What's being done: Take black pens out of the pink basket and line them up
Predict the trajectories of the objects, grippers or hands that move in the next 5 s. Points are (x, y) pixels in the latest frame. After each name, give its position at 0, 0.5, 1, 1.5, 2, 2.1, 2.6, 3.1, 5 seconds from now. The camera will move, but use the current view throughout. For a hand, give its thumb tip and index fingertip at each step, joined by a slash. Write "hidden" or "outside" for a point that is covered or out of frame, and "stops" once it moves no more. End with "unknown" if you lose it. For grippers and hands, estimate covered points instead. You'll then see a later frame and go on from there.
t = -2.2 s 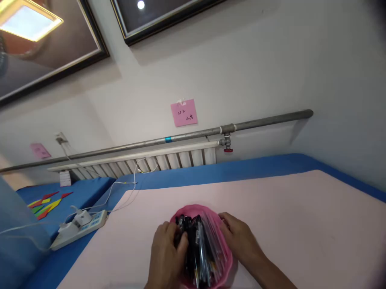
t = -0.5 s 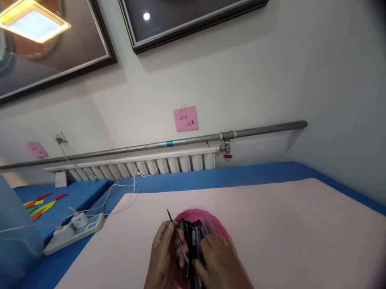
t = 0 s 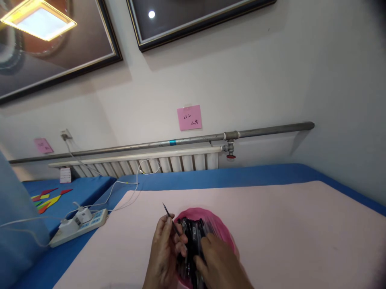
thin black ink refill: (173, 224) (167, 218) (160, 215) (162, 215) (164, 215) (164, 215) (167, 216) (178, 217) hidden
clear pen barrel: hidden (198, 245) (191, 239) (193, 246) (190, 245) (190, 245) (190, 245) (192, 239) (174, 226)
left hand: (174, 217)/(174, 216) (172, 217)/(169, 213) (166, 217)/(163, 214) (170, 215)/(167, 214) (170, 215)/(168, 214) (170, 216)/(168, 215) (173, 217)/(173, 217) (184, 227)/(185, 228) (166, 218)/(167, 215)
right hand: (203, 256)/(198, 254) (202, 255)/(197, 253) (201, 249)/(200, 257) (201, 253)/(199, 260) (202, 254)/(200, 262) (202, 254)/(201, 262) (202, 255)/(199, 262) (197, 247)/(195, 251) (209, 285)/outside

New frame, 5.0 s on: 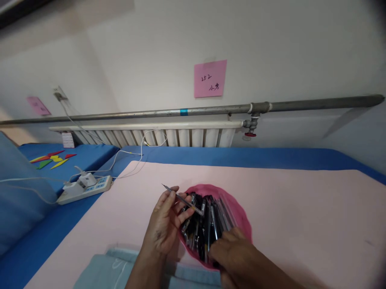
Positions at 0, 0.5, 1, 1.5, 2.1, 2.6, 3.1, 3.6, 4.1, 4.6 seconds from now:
clear pen barrel: (185, 201) (185, 203) (184, 202) (186, 204) (206, 228) (206, 230) (192, 207) (198, 208) stops
small black pen end plug: hidden hidden hidden (210, 242) (223, 228) (221, 225) (219, 223) (217, 226) (215, 230) (214, 228)
left hand: (176, 192)/(176, 189) (178, 192)/(177, 188) (176, 191)/(177, 188) (177, 192)/(179, 189) (202, 206)/(206, 204) (202, 206)/(206, 204) (182, 193)/(185, 188) (186, 194)/(186, 188) (189, 195)/(192, 190) (191, 196)/(195, 191)
right hand: (223, 263)/(212, 267) (196, 277)/(194, 254) (203, 258)/(200, 261) (217, 245)/(208, 245) (225, 227)/(219, 218) (223, 225)/(221, 213) (225, 222)/(221, 216) (221, 230)/(213, 212) (221, 234)/(209, 207) (218, 231)/(216, 230)

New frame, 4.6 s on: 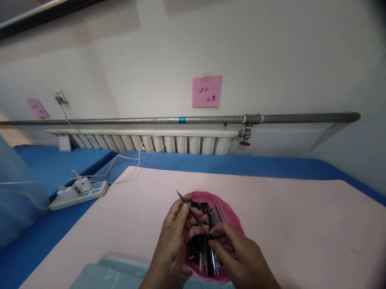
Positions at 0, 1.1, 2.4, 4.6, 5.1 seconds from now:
clear pen barrel: (195, 217) (196, 218) (205, 226) hidden hidden
left hand: (187, 203)/(191, 198) (187, 203)/(189, 201) (199, 210)/(203, 206) (180, 203)/(177, 199) (185, 206)/(183, 203)
right hand: (213, 239)/(211, 238) (214, 239)/(207, 229) (210, 238)/(205, 236) unknown

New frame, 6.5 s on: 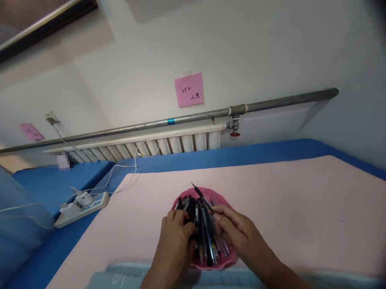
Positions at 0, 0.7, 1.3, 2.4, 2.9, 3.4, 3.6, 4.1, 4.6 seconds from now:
clear pen barrel: (209, 206) (204, 220) (202, 224) hidden hidden (208, 217) (211, 219) (209, 217) (213, 207)
black pen grip sleeve: (198, 192) (188, 214) (186, 218) hidden hidden (191, 210) (193, 212) (192, 210) (198, 196)
left hand: (191, 240)/(200, 236) (176, 209)/(179, 202) (177, 210)/(179, 204) (177, 200)/(181, 210) (171, 198)/(178, 206) (166, 200)/(167, 202) (165, 199)/(166, 202) (164, 199)/(167, 200) (185, 215)/(189, 209)
right hand: (214, 213)/(208, 218) (209, 224)/(202, 223) (209, 228)/(201, 226) unknown

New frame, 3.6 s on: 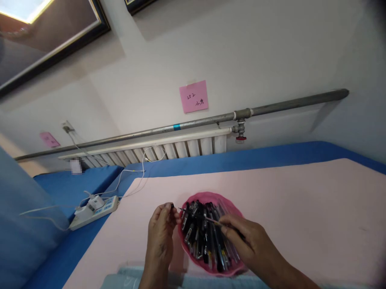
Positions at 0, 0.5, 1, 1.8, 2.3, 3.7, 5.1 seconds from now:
clear pen barrel: (220, 224) (217, 222) (221, 212) (219, 211) (221, 213) (213, 221) (210, 227)
black pen grip sleeve: (201, 217) (200, 215) (206, 200) (204, 201) (205, 201) (196, 210) (195, 214)
small silver pen tip cone: hidden hidden hidden hidden hidden (183, 200) (188, 207)
left hand: (174, 203)/(174, 207) (173, 203)/(176, 205) (194, 220)/(197, 213) (192, 256)/(198, 257) (195, 246)/(198, 255) (181, 200)/(180, 198) (188, 205)/(189, 206)
right hand: (222, 226)/(218, 230) (222, 225)/(218, 230) (228, 215)/(221, 216) (227, 217)/(220, 218) (227, 217)/(219, 218) (218, 226)/(214, 232) (215, 235)/(207, 233)

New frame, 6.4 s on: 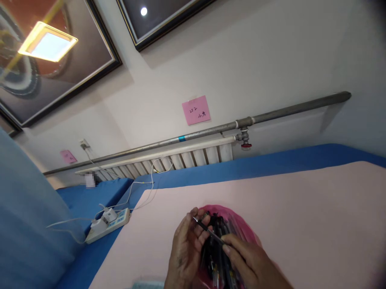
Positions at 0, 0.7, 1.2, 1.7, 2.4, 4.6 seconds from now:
clear pen barrel: (220, 240) (220, 242) (219, 240) (221, 242) (220, 243) (257, 254)
left hand: (191, 214)/(197, 211) (197, 217)/(196, 222) (200, 221)/(199, 222) (195, 216)/(199, 220) (199, 220)/(198, 224) (221, 231)/(221, 226)
right hand: (224, 246)/(220, 253) (222, 247)/(219, 252) (222, 245)/(219, 252) (222, 247)/(218, 252) (222, 246)/(222, 257) (265, 263)/(256, 257)

